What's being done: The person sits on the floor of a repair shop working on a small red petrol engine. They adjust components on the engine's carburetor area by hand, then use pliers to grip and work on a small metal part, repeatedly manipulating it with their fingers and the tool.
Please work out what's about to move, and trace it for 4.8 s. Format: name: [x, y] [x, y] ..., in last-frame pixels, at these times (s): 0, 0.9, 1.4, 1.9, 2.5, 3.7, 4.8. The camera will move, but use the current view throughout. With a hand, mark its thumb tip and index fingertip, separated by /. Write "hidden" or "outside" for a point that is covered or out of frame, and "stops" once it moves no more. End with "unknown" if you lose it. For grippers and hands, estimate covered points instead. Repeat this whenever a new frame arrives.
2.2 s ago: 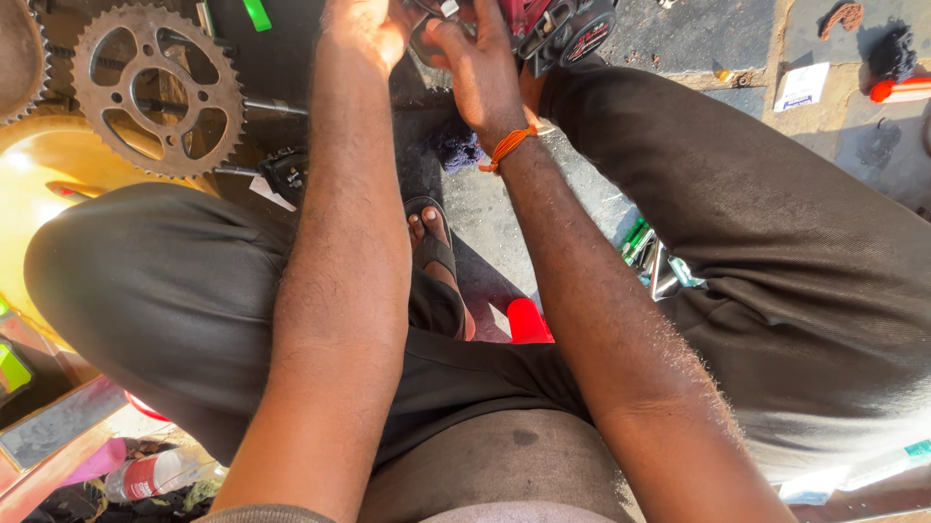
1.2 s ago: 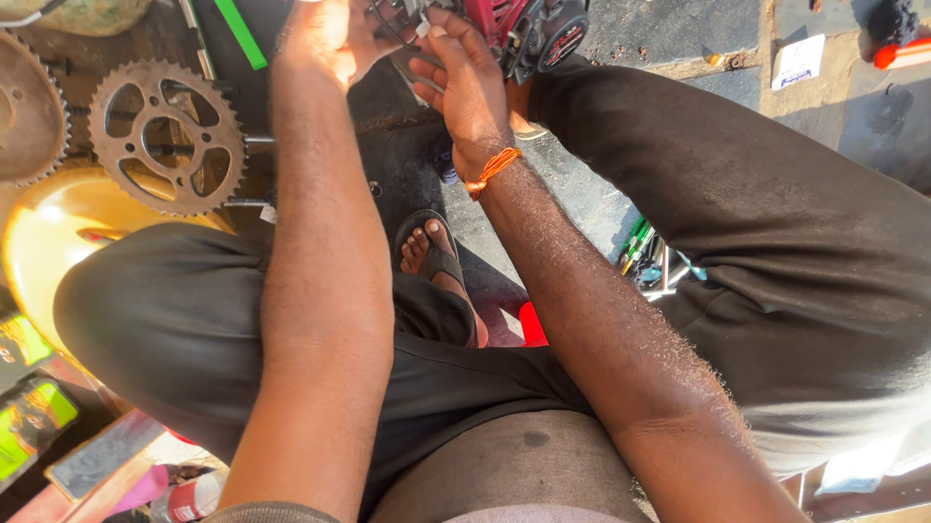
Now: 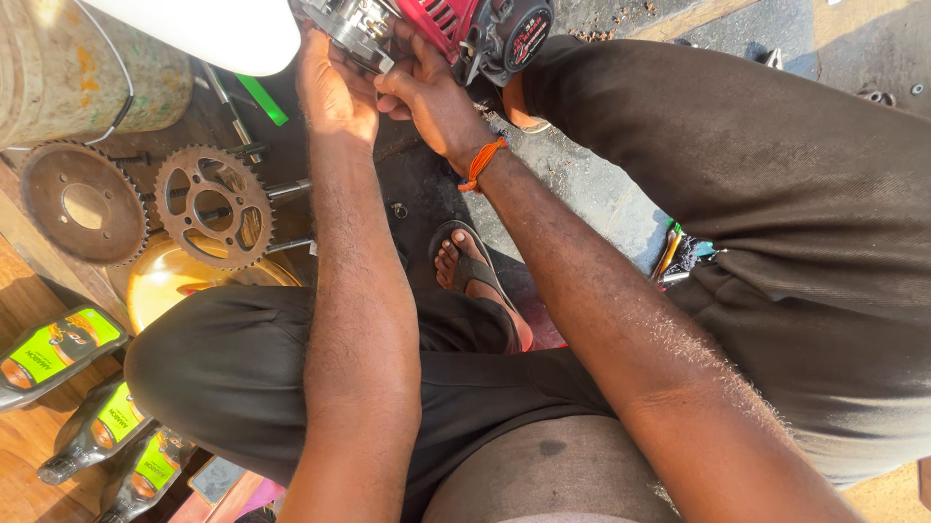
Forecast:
small metal carburetor: [358, 29] [369, 29] [364, 32] [363, 25] [372, 24] [402, 1] outside
left hand: [315, 24]/[338, 9] [331, 10]/outside [333, 12]/outside outside outside outside [360, 42]/[379, 46]
right hand: [382, 77]/[392, 23] [393, 83]/[392, 32] [396, 101]/[384, 24] [413, 103]/[385, 27] [409, 86]/[411, 35] [441, 14]/[435, 13] [466, 96]/[470, 94]

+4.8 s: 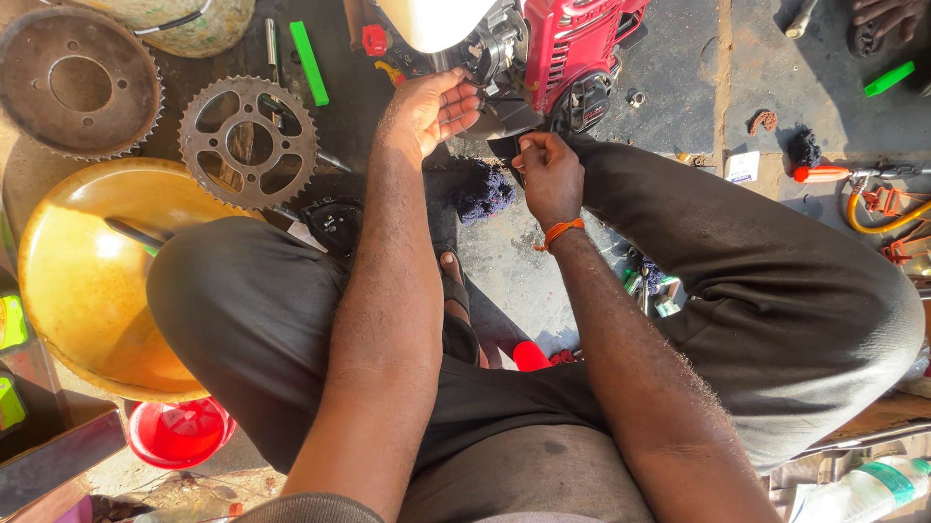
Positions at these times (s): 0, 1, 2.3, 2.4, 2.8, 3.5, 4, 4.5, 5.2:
small metal carburetor: [495, 51] [492, 55] [500, 57] [500, 57] [495, 56] [499, 63] [493, 58] [467, 64] [460, 62]
left hand: [454, 70]/[462, 80] [435, 40]/[447, 42] [436, 47]/[449, 50] [436, 49]/[448, 49] [450, 36]/[462, 42] [446, 38]/[449, 51] [429, 19]/[437, 30] [448, 43]/[467, 44] [440, 36]/[466, 53]
right hand: [524, 141]/[523, 142] [519, 113]/[524, 88] [509, 91]/[510, 86] [509, 88]/[510, 84] [510, 80]/[511, 77] [512, 138]/[517, 131] [494, 154]/[501, 150] [493, 147]/[495, 139] [492, 124]/[499, 108]

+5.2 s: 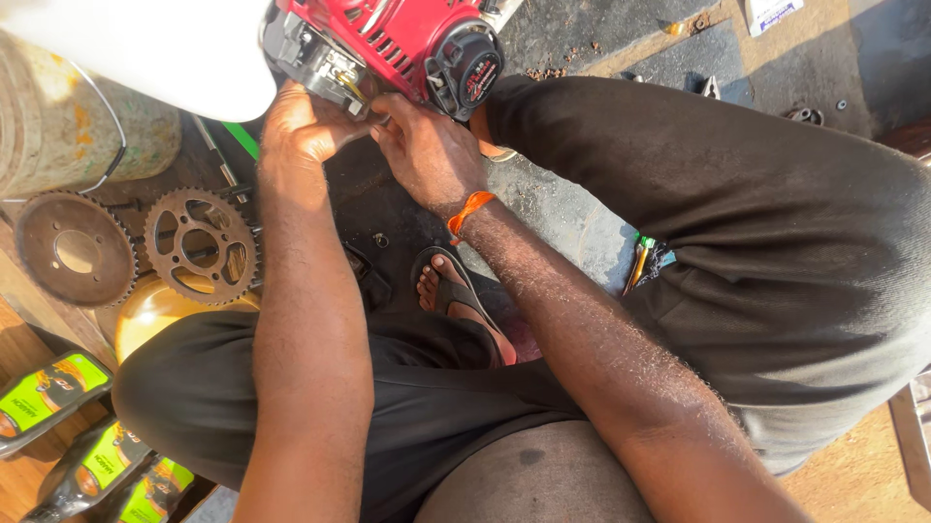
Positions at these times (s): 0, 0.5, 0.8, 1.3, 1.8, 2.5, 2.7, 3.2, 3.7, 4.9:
small metal carburetor: [332, 73] [326, 76] [333, 75] [336, 73] [343, 70] [351, 68] [351, 66] [349, 67] [344, 63] [353, 62]
left hand: [315, 47]/[355, 44] [283, 59]/[327, 46] [299, 62]/[315, 49] [303, 64]/[314, 50] [291, 69]/[322, 54] [299, 61]/[319, 56] [294, 60]/[319, 54] [297, 62]/[326, 42] [296, 59]/[320, 40] [304, 62]/[330, 61]
right hand: [376, 134]/[378, 111] [360, 147]/[361, 68] [367, 137]/[372, 74] [363, 124]/[364, 71] [350, 106]/[352, 72] [358, 113]/[360, 68] [357, 119]/[364, 64] [363, 124]/[377, 68] [363, 113]/[370, 78] [388, 137]/[383, 83]

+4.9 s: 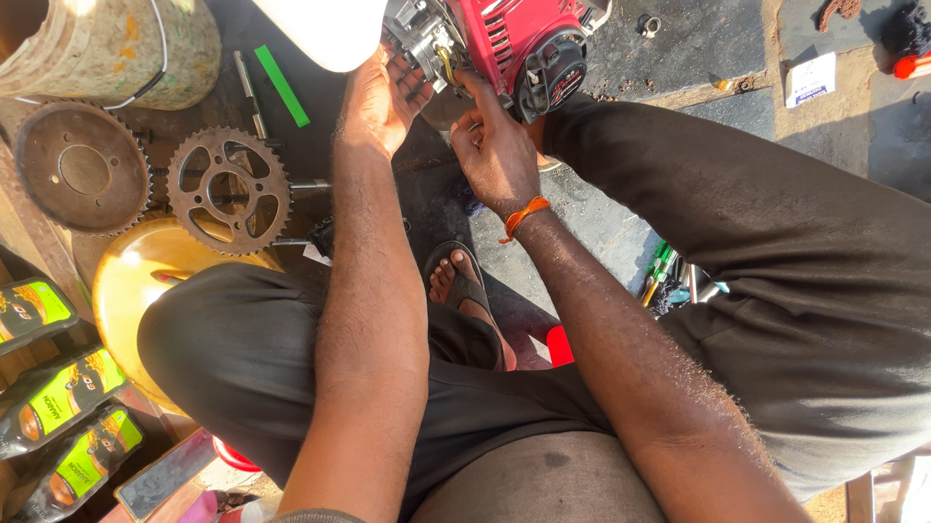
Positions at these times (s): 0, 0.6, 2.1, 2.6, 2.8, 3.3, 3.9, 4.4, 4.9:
small metal carburetor: [431, 46] [439, 41] [456, 21] [463, 15] [469, 11] [467, 13] [465, 9] [461, 16] [459, 17]
left hand: [376, 35]/[399, 41] [381, 23]/[415, 24] [429, 10]/[442, 30] outside/[438, 5] outside/[452, 5] [457, 4]/[453, 9] [456, 1]/[456, 4] [452, 1]/outside outside/[447, 8]
right hand: [453, 127]/[463, 74] [466, 77]/[472, 72] [467, 66]/[475, 56] [470, 62]/[473, 53] [471, 59]/[474, 50] [470, 70]/[473, 59] [469, 59]/[470, 55] [459, 72]/[470, 55] [453, 72]/[460, 65]

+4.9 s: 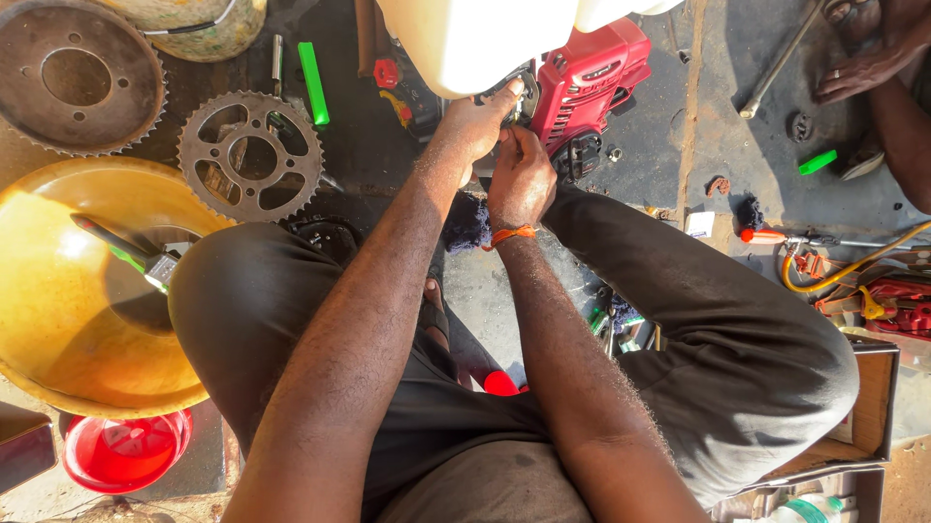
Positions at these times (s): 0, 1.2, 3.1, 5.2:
small metal carburetor: [519, 96] [588, 121] [561, 132] [535, 230]
left hand: [520, 82]/[499, 85] [497, 94]/[474, 100] [460, 78]/[482, 75] unknown
right hand: [507, 132]/[510, 130] [487, 166]/[502, 128] [517, 123]/[530, 109] [790, 485]/[864, 388]

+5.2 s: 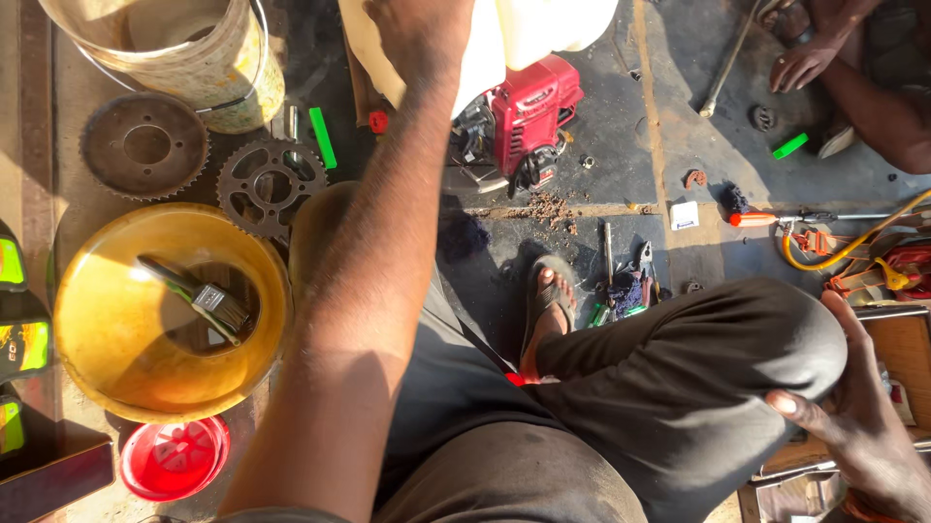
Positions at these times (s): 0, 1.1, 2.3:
right hand: [774, 395]/[829, 297] [838, 236]/[778, 179] [886, 171]/[805, 116]

